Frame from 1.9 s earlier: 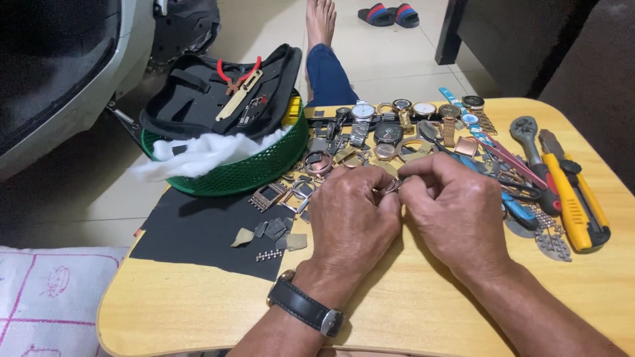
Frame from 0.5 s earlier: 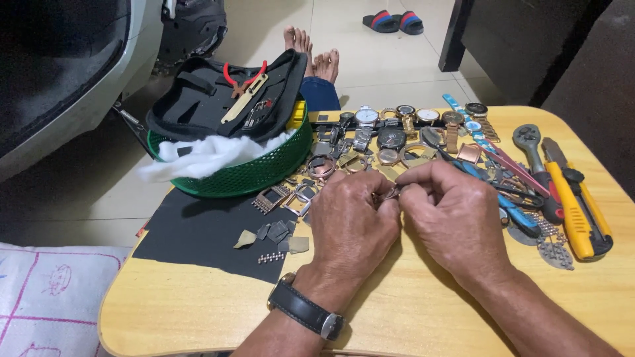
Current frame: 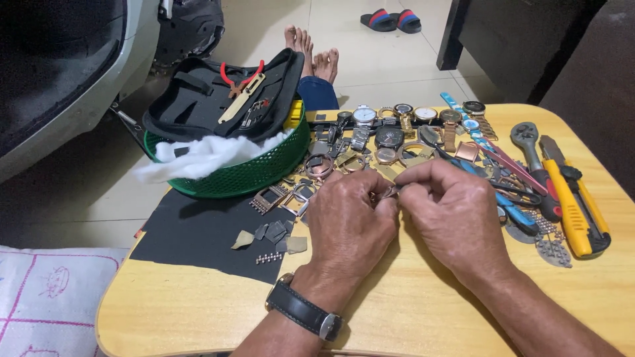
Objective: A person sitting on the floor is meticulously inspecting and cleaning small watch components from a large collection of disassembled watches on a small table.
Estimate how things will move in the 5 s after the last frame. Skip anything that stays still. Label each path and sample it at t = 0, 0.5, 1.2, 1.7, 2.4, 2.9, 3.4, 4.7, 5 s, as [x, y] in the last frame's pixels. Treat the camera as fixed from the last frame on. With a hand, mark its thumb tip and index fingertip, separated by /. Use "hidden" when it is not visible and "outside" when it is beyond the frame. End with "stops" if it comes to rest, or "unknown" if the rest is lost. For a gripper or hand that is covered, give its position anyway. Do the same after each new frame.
right hand: [412, 192]/[401, 186] [415, 191]/[413, 166] [411, 186]/[404, 188] [407, 193]/[403, 187] [409, 186]/[412, 170] [409, 192]/[401, 186] [438, 170]/[437, 154] [415, 184]/[406, 173] [414, 186]/[406, 177]

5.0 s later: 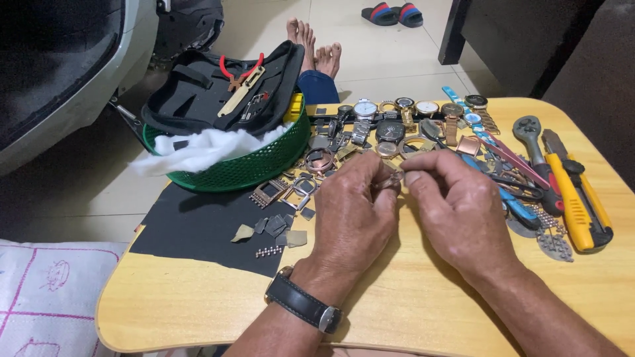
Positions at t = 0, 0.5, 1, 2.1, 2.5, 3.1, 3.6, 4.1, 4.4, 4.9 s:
rose-gold watch case: [391, 180] [396, 179] [398, 182] [398, 183] [401, 181] [397, 184] [396, 186] [396, 188] [396, 189] [401, 191]
left hand: [387, 188]/[388, 193] [396, 190]/[395, 184] [392, 193]/[397, 189] [390, 190]/[397, 191] [393, 190]/[394, 194] [392, 193]/[396, 197] [393, 193]/[397, 197] [395, 197]/[396, 200] [397, 197]/[395, 204] [392, 203]/[397, 207]
right hand: [415, 180]/[406, 171] [424, 175]/[413, 161] [424, 177]/[431, 151] [424, 178]/[434, 150] [425, 177]/[438, 148] [422, 178]/[434, 151] [425, 179]/[439, 151] [425, 178]/[439, 151] [423, 178]/[438, 152] [427, 178]/[432, 161]

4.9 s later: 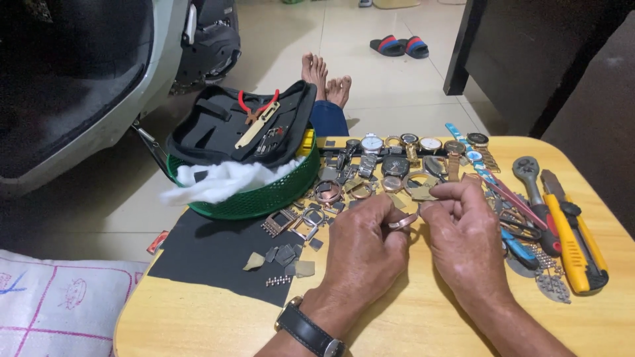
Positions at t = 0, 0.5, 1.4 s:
right hand: [427, 208]/[432, 192] [427, 207]/[422, 195] [413, 212]/[411, 195]

